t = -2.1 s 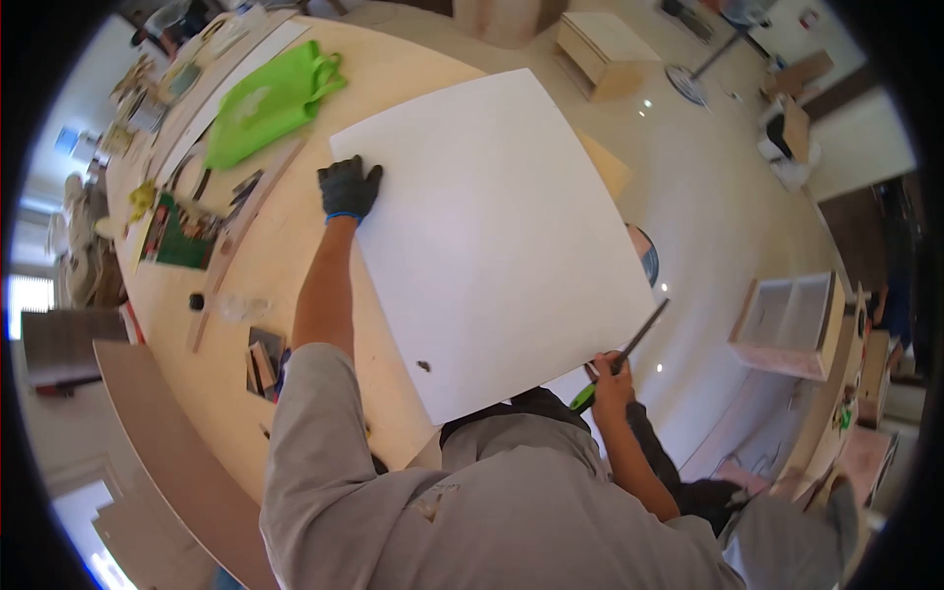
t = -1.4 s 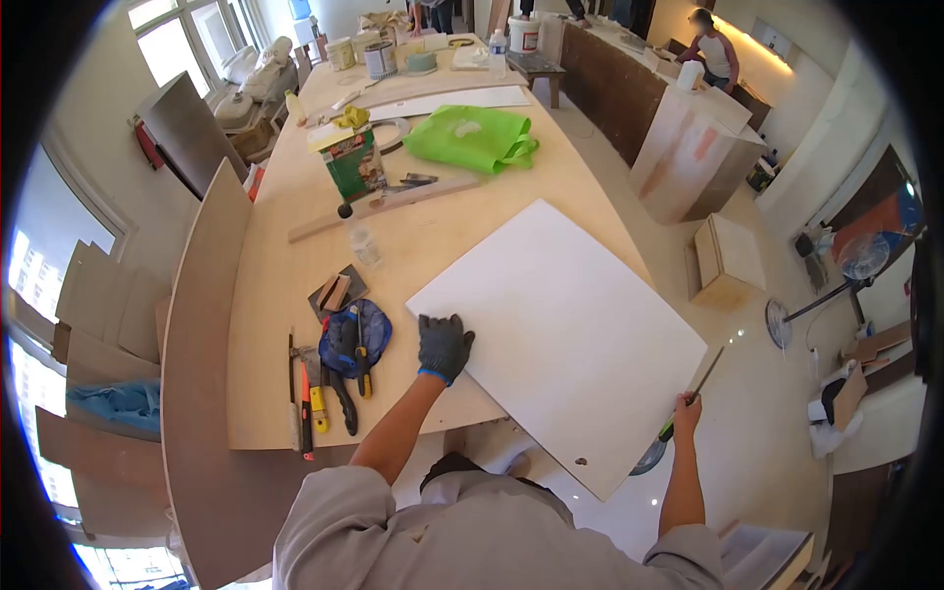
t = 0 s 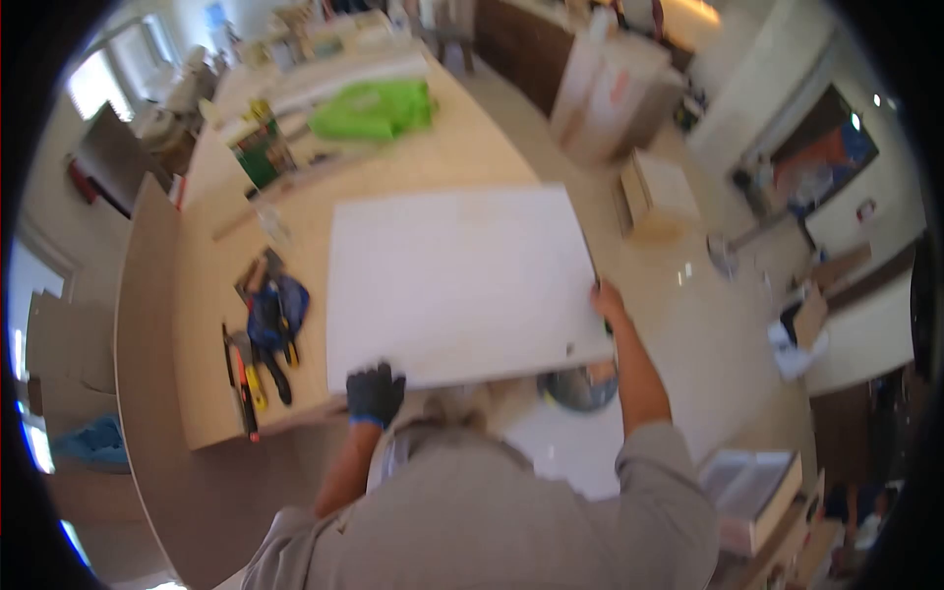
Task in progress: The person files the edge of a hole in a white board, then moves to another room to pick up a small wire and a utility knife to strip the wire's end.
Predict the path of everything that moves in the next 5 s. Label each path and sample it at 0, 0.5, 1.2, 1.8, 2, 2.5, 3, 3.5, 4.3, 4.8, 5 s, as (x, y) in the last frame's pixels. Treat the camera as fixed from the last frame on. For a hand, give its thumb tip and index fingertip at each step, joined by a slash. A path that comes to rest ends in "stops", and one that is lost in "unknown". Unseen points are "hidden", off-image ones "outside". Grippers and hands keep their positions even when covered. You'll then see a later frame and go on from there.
metal file with green and black handle: (597, 286) (607, 334) (613, 332) (608, 318) (597, 312) (578, 336) (602, 320) (613, 315) stops
left hand: (402, 379)/(384, 372) (476, 394)/(483, 358) (489, 375)/(504, 337) (514, 356)/(499, 313) (514, 358)/(507, 315) (526, 349)/(529, 308) (535, 350)/(532, 304) (552, 341)/(559, 306) stops
right hand: (591, 283)/(595, 282) (598, 337)/(609, 328) (601, 336)/(606, 333) (602, 315)/(603, 314) (594, 312)/(596, 300) (570, 343)/(573, 331) (613, 326)/(589, 310) (616, 314)/(587, 308) stops

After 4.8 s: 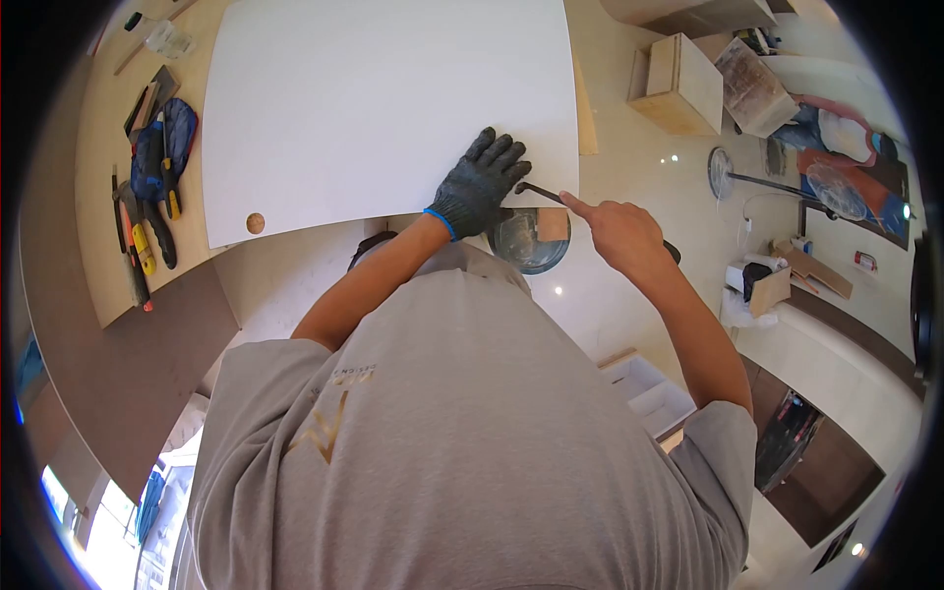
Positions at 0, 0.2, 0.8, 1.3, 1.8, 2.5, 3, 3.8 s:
metal file with green and black handle: (597, 217) (598, 219) (588, 219) (603, 211) (600, 214) (607, 197) (607, 204) (606, 212)
right hand: (604, 223)/(568, 194) (605, 223)/(565, 194) (592, 228)/(568, 201) (594, 217)/(568, 193) (593, 221)/(557, 198) (598, 202)/(556, 183) (596, 207)/(562, 189) (599, 217)/(561, 194)

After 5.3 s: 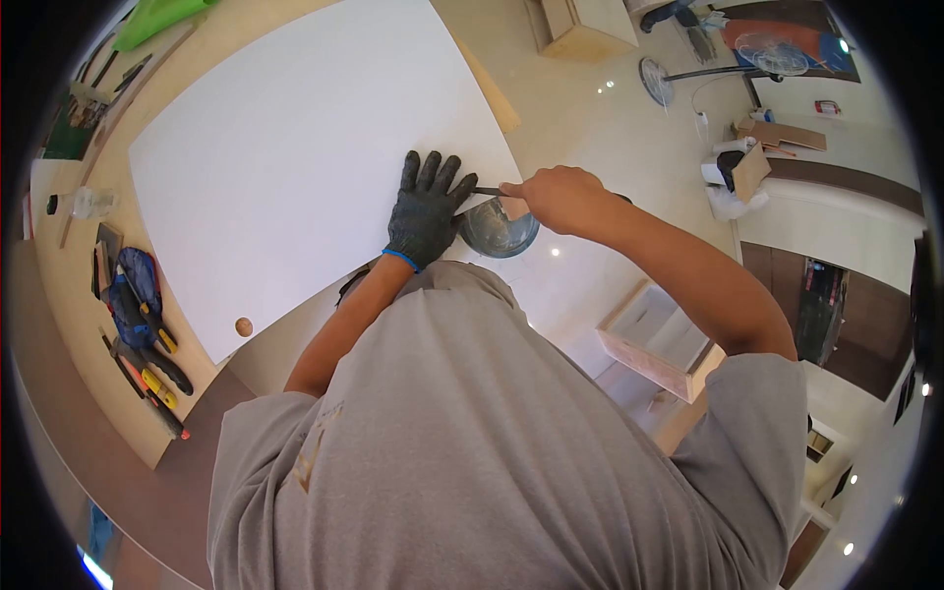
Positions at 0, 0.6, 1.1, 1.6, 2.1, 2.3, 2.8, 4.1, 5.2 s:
metal file with green and black handle: (549, 196) (544, 200) (571, 196) (554, 206) (540, 207) (537, 214) (541, 226) stops
right hand: (552, 199)/(509, 188) (544, 204)/(509, 191) (552, 202)/(527, 188) (551, 206)/(508, 190) (548, 207)/(505, 192) (545, 215)/(505, 199) (546, 226)/(513, 209) (549, 224)/(508, 201) (544, 232)/(509, 199)

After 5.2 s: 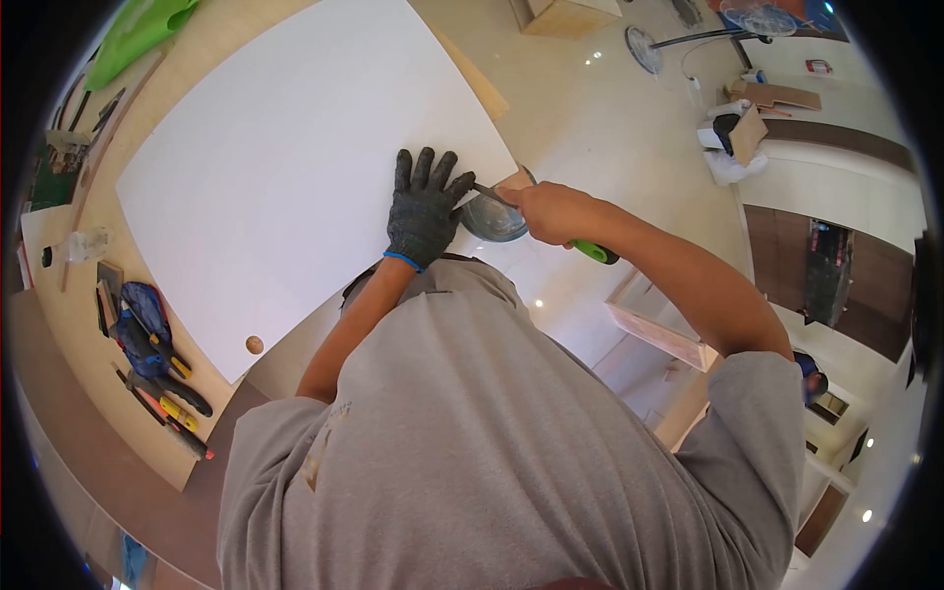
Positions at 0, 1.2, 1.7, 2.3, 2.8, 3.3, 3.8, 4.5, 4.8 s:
metal file with green and black handle: (543, 220) (549, 205) (544, 183) (536, 206) (524, 168) (528, 148) (490, 144) (507, 150) (529, 162)
left hand: (460, 206)/(469, 176) (458, 208)/(455, 162) (459, 207)/(455, 163) unknown
right hand: (543, 220)/(504, 189) (560, 209)/(516, 186) (533, 192)/(496, 181) (541, 214)/(509, 192) (511, 189)/(505, 180) (524, 156)/(518, 152) (489, 175)/(481, 158) (498, 165)/(498, 160) (509, 177)/(503, 174)

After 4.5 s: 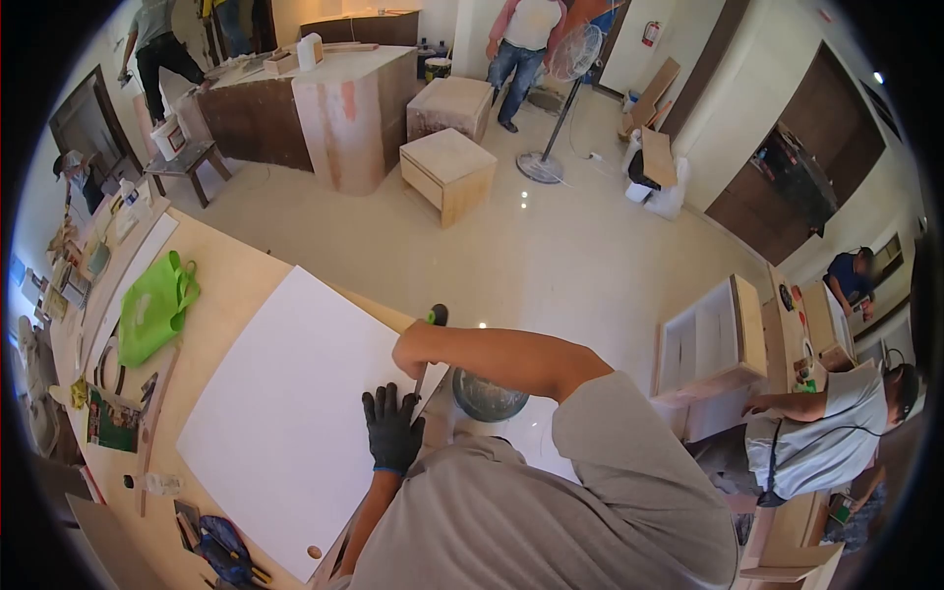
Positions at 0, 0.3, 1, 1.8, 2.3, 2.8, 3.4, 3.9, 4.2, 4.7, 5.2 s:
metal file with green and black handle: (426, 358) (453, 356) (469, 375) (466, 388) (486, 384) (465, 371) (427, 351) (455, 360) (461, 360) (466, 369) (506, 373)
left hand: (420, 420)/(413, 396) (422, 420)/(413, 396) (424, 413)/(413, 396) (413, 406)/(413, 402) (381, 413)/(373, 412) (420, 416)/(411, 395) (418, 415)/(410, 395) (424, 415)/(414, 395) (428, 411)/(416, 396) (410, 407)/(410, 392) (426, 419)/(410, 400)
right hand: (425, 373)/(426, 368) (443, 375)/(442, 374) (459, 388)/(449, 381) (465, 393)/(455, 382) (489, 392)/(476, 375) (458, 380)/(456, 376) (426, 363)/(428, 358) (449, 367)/(445, 364) (456, 365)/(453, 364) (462, 373)/(454, 369) (508, 384)/(505, 376)

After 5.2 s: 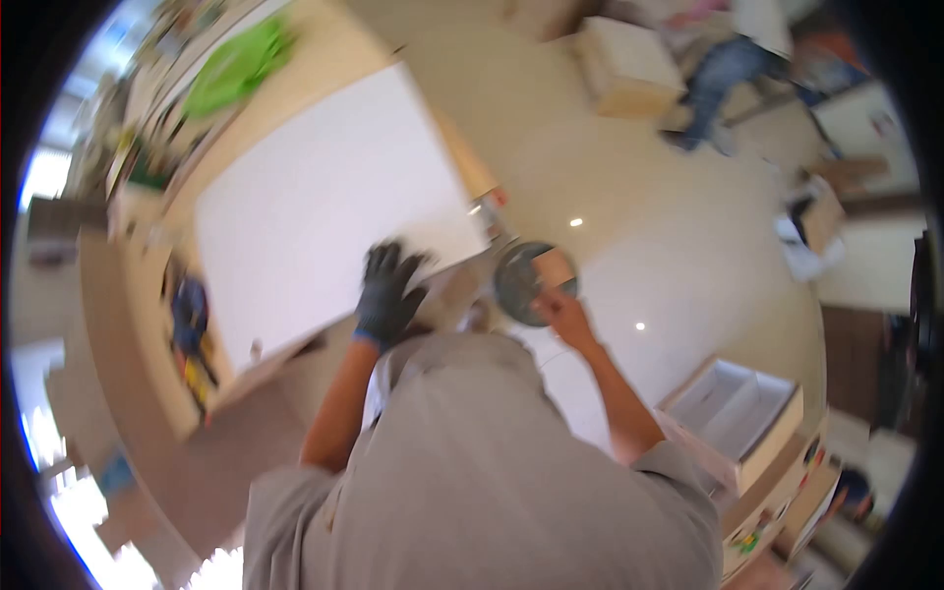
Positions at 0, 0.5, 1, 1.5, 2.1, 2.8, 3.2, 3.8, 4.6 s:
metal file with green and black handle: (540, 292) (523, 332) (537, 402) (546, 430) (568, 442) (482, 380) (411, 322) (397, 317) (400, 313)
left hand: (421, 286)/(418, 257) (418, 284)/(413, 238) (413, 284)/(412, 238) (412, 277)/(412, 236) (410, 286)/(404, 246) (401, 293)/(404, 247) (394, 295)/(407, 242) (396, 286)/(412, 247) (398, 283)/(412, 245)
right hand: (533, 305)/(538, 294) (509, 336)/(515, 323) (524, 399)/(530, 398) (539, 421)/(545, 417) (559, 445)/(562, 444) (475, 357)/(474, 335) (410, 306)/(417, 294) (394, 296)/(404, 283) (397, 289)/(406, 281)

